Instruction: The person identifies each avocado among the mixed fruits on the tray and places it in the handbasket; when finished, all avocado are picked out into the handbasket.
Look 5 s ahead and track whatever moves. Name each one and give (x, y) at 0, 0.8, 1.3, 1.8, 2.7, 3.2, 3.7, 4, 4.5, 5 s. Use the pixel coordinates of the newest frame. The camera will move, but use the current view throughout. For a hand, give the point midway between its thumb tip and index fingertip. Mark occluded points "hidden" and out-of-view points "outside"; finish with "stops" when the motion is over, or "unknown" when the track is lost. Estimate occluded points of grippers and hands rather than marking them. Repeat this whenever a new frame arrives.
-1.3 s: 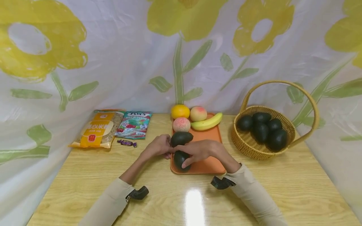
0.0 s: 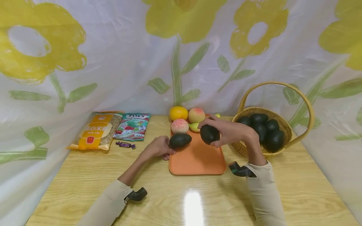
dark green avocado: (210, 134) (242, 128) (241, 130) (242, 131) stops
dark green avocado: (180, 141) (180, 141) (180, 141) (180, 141) (180, 141) (180, 141) (180, 141) (180, 141) (182, 143) (185, 146)
right hand: (200, 137) (233, 125) (235, 131) (237, 129) (224, 124) (201, 129) (184, 138) (178, 141) (177, 146) (177, 150)

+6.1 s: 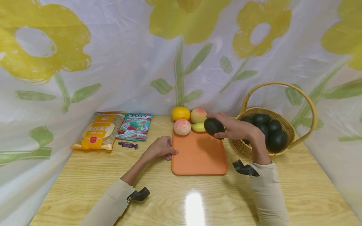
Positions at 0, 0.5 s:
dark green avocado: (214, 127) (245, 126)
right hand: (205, 126) (235, 125)

